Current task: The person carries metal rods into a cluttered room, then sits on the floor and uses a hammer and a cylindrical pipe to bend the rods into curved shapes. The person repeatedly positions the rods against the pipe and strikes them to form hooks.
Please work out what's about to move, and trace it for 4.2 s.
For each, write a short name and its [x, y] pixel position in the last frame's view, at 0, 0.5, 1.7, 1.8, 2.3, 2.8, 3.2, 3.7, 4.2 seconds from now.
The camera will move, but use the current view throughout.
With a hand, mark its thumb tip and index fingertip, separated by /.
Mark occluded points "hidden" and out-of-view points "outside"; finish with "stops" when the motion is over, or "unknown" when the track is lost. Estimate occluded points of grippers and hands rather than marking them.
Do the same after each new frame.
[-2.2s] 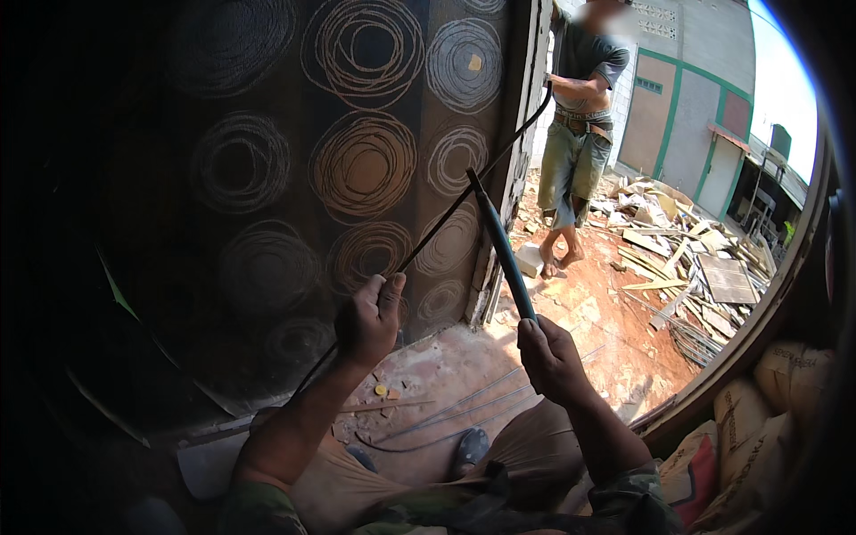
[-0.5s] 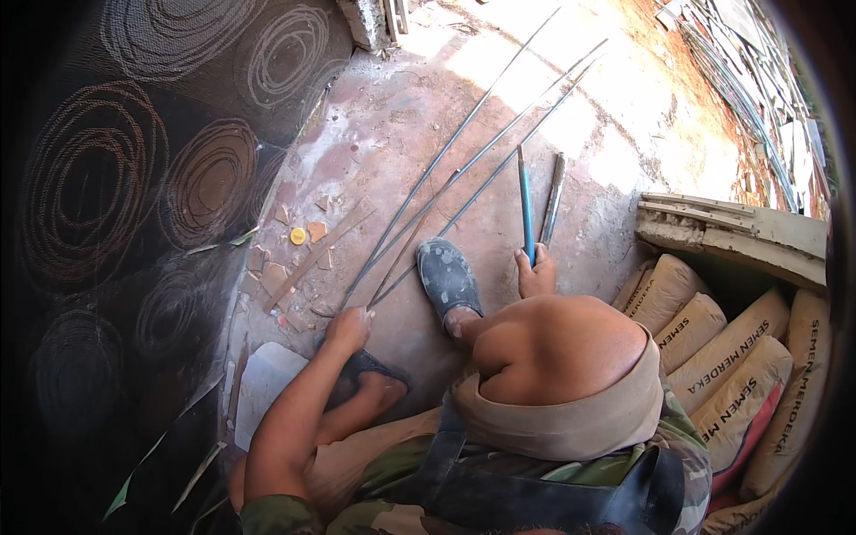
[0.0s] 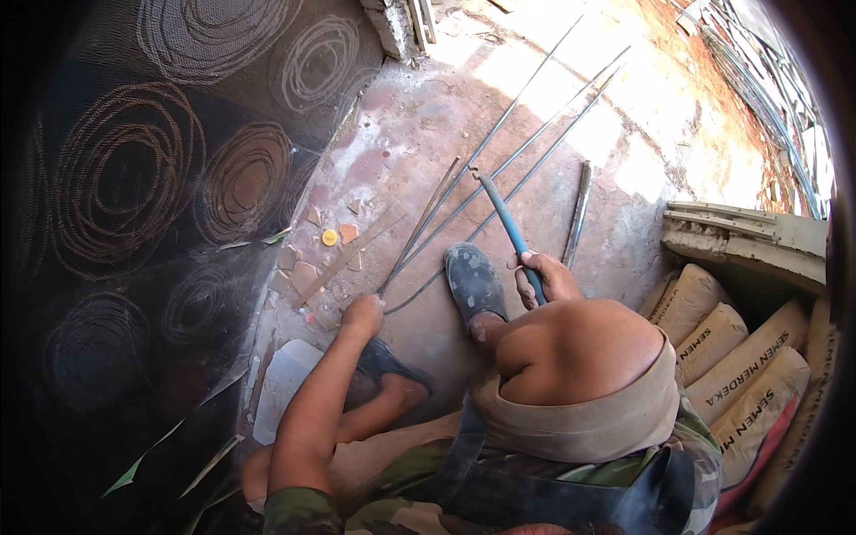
dark steel rebar rod: [388, 281] [390, 274] [376, 292] [376, 297] [379, 297] [382, 297] stops
blue-handled rebar bending tool: [510, 227] [490, 222] [414, 226] [413, 238] [403, 240] [371, 222] [373, 209] [381, 210] [388, 200]
left hand: [382, 304]/[376, 309] [384, 297]/[381, 299] [369, 314]/[364, 313] [368, 315]/[362, 314] [421, 241]/[404, 217] [385, 213]/[385, 208] [387, 203]/[384, 196] [399, 203]/[395, 197] [405, 195]/[403, 191]
right hand: [527, 255]/[513, 265] [501, 222]/[485, 235] [411, 219]/[401, 234] [410, 229]/[402, 245] [404, 235]/[417, 267] [398, 229]/[414, 234] [400, 217]/[404, 224] [399, 220]/[401, 231] [400, 219]/[401, 232]

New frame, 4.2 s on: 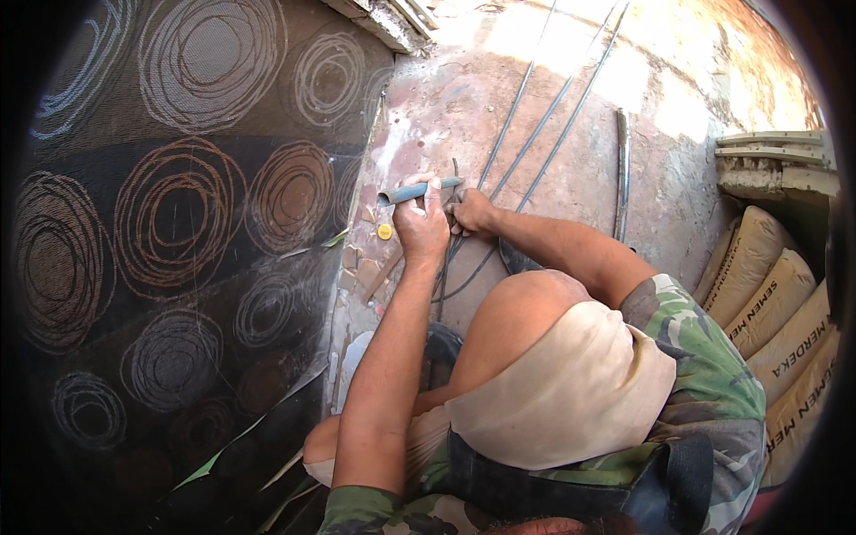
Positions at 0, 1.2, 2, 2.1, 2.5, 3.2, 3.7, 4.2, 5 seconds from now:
dark steel rebar rod: [443, 278] [444, 268] [444, 215] [442, 207] [442, 219] [441, 224] [443, 261] [442, 261] [457, 241]
blue-handled rebar bending tool: [419, 190] [410, 194] [414, 192] [411, 194] [405, 196] [402, 203] [400, 207] [396, 196] [423, 209]
grey steel pipe: [622, 174] [622, 174] [555, 167] [524, 166] [465, 117] [451, 104] [452, 104] [458, 102] [482, 110]
left hand: [434, 182]/[431, 179] [426, 183]/[425, 182] [429, 185]/[426, 183] [426, 186]/[425, 185] [420, 188]/[419, 188] [418, 191]/[417, 191] [411, 193]/[410, 191] [380, 188]/[383, 186] [417, 202]/[416, 203]
right hand: [447, 206]/[451, 218] [574, 151]/[589, 152] [588, 191]/[568, 156] [569, 178]/[542, 155] [460, 79]/[473, 87] [437, 14]/[446, 29] [432, 21]/[441, 34] [448, 30]/[448, 47] [469, 32]/[481, 51]

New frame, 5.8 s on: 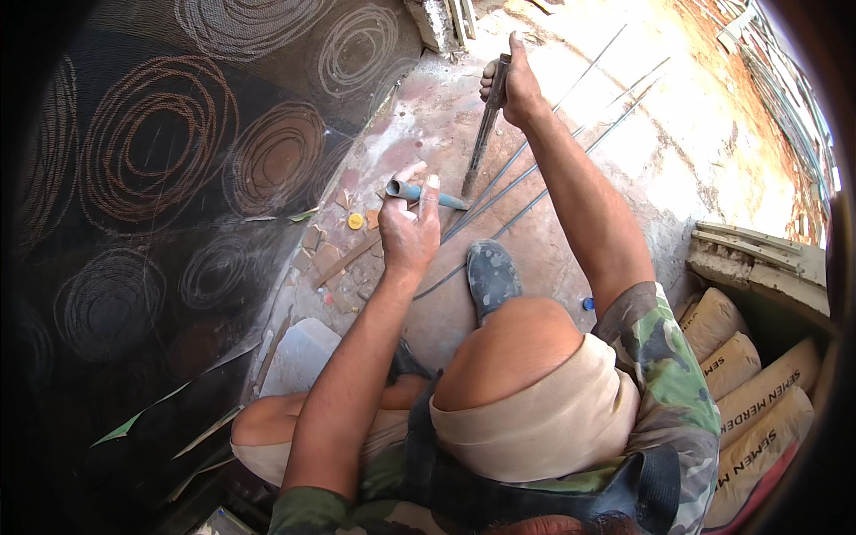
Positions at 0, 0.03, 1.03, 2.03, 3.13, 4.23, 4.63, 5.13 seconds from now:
dark steel rebar rod: [444, 235] [446, 234] [443, 235] hidden [391, 311] [382, 283] [370, 276] [363, 301]
blue-handled rebar bending tool: [427, 195] [428, 195] [441, 174] hidden [497, 202] [457, 227] [439, 222] [438, 237]
grey steel pipe: [487, 124] [488, 126] [490, 138] [505, 135] [547, 185] [508, 221] [473, 214] [512, 232]
left hand: [435, 183]/[431, 179] [436, 180]/[432, 177] [421, 107]/[442, 146] [430, 87]/[452, 113] [558, 141]/[548, 157] [490, 258]/[470, 255] [467, 238]/[457, 241] [452, 281]/[444, 283]
right hand: [502, 46]/[492, 72] [505, 48]/[495, 69] [504, 50]/[511, 67] [512, 66]/[528, 93] [574, 146]/[580, 171] [527, 318]/[518, 308] [478, 303]/[466, 297] [488, 266]/[494, 278]

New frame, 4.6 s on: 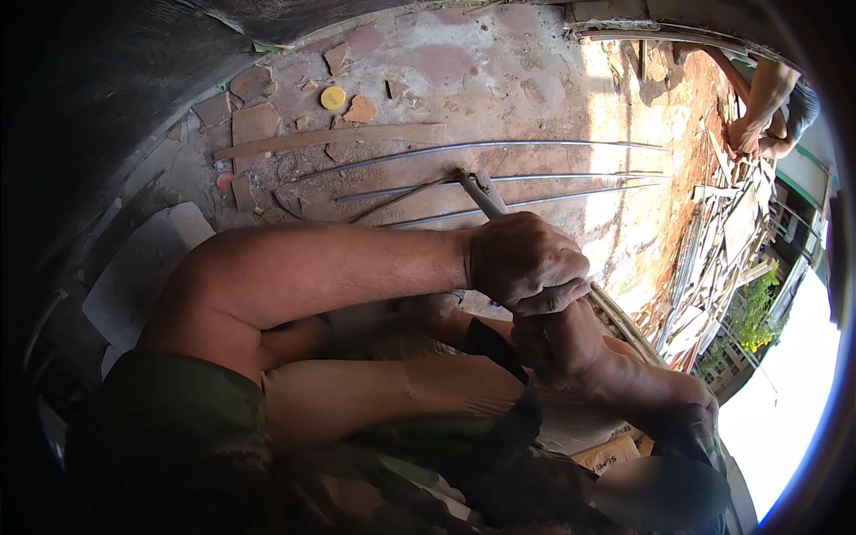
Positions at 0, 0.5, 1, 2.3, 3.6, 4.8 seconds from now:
dark steel rebar rod: [361, 217] [323, 239] [347, 273] [276, 224] [328, 170] hidden
blue-handled rebar bending tool: [486, 201] [471, 213] [444, 162] [371, 109] [371, 109] hidden
grey steel pipe: [495, 197] [517, 238] [513, 235] [470, 183] [512, 230] [512, 230]
left hand: [573, 292]/[553, 280] [519, 309]/[502, 302] [413, 39]/[392, 79] [489, 159]/[490, 181] [323, 191]/[315, 182] unknown
right hand: [522, 334]/[518, 327] [532, 294]/[530, 307] [529, 280]/[520, 290] [462, 261]/[464, 270] [544, 305]/[544, 303] [405, 107]/[423, 104]

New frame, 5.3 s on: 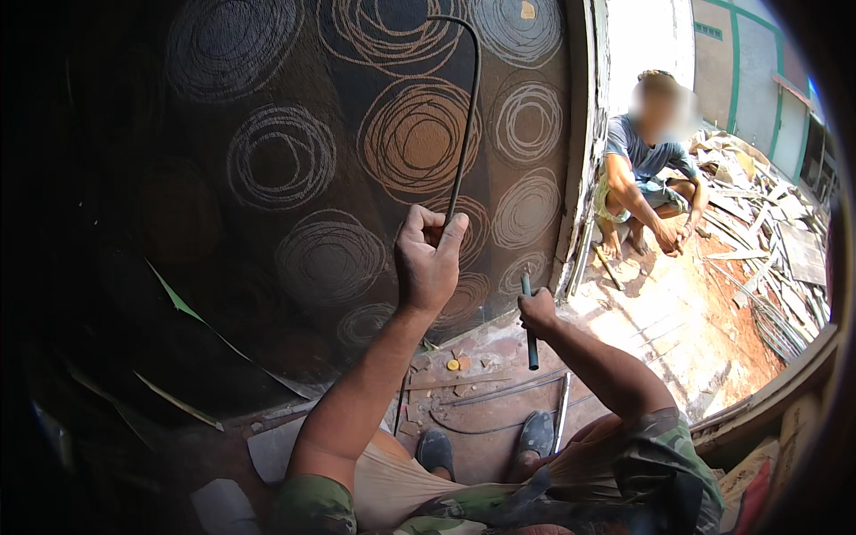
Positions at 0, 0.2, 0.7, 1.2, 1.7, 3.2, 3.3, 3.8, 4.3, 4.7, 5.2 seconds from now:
dark steel rebar rod: [448, 222] [465, 189] [503, 152] [510, 165] [498, 162] [461, 180] [460, 181] [472, 180] [470, 176] [463, 207] [460, 261]
blue-handled rebar bending tool: [530, 321] [587, 241] [652, 47] [623, 4] [600, 24] outside outside outside outside [552, 127] [552, 280]
left hand: [467, 217]/[454, 229] [479, 181]/[465, 199] [524, 141]/[499, 166] [530, 164]/[509, 181] [495, 168]/[507, 209] [454, 193]/[464, 250] [456, 195]/[466, 250] [471, 197]/[474, 249] [471, 194]/[481, 235] [460, 245]/[470, 275] [462, 278]/[471, 273]
right hand: [527, 298]/[529, 303] [580, 245]/[577, 238] [695, 103]/[678, 117] [680, 52]/[681, 69] [658, 78]/[666, 98] [640, 56]/[669, 114] [648, 32]/[682, 99] [670, 16]/[693, 79] [648, 33]/[675, 86] [636, 153]/[671, 175] [578, 311]/[584, 337]

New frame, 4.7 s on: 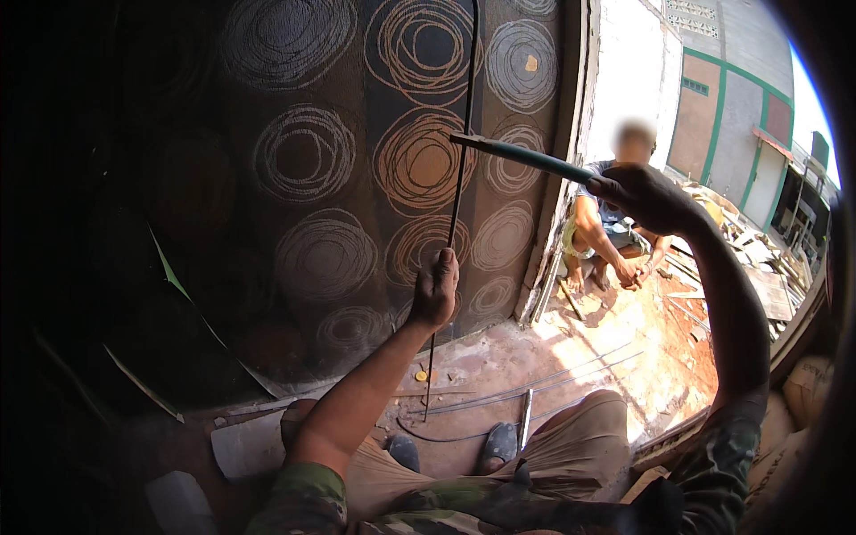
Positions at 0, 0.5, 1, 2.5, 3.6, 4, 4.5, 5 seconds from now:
dark steel rebar rod: [453, 221] [442, 270] [414, 243] [369, 245] [372, 227] [384, 228] [392, 234] [390, 226]
blue-handled rebar bending tool: [538, 160] [530, 276] [488, 349] [429, 358] [430, 344] [436, 332] [432, 335] [467, 344]
left hand: [448, 252]/[453, 278] [442, 285]/[449, 282] [417, 223]/[417, 216] [339, 146]/[350, 190] [349, 147]/[361, 188] [363, 145]/[377, 187] [378, 147]/[388, 185] [368, 149]/[380, 182]
right hand: [593, 184]/[620, 203] [542, 313]/[546, 338] [506, 369]/[511, 384] [436, 391]/[452, 397] [440, 381]/[455, 390] [443, 374]/[461, 381] [436, 373]/[450, 381] [475, 377]/[490, 388]

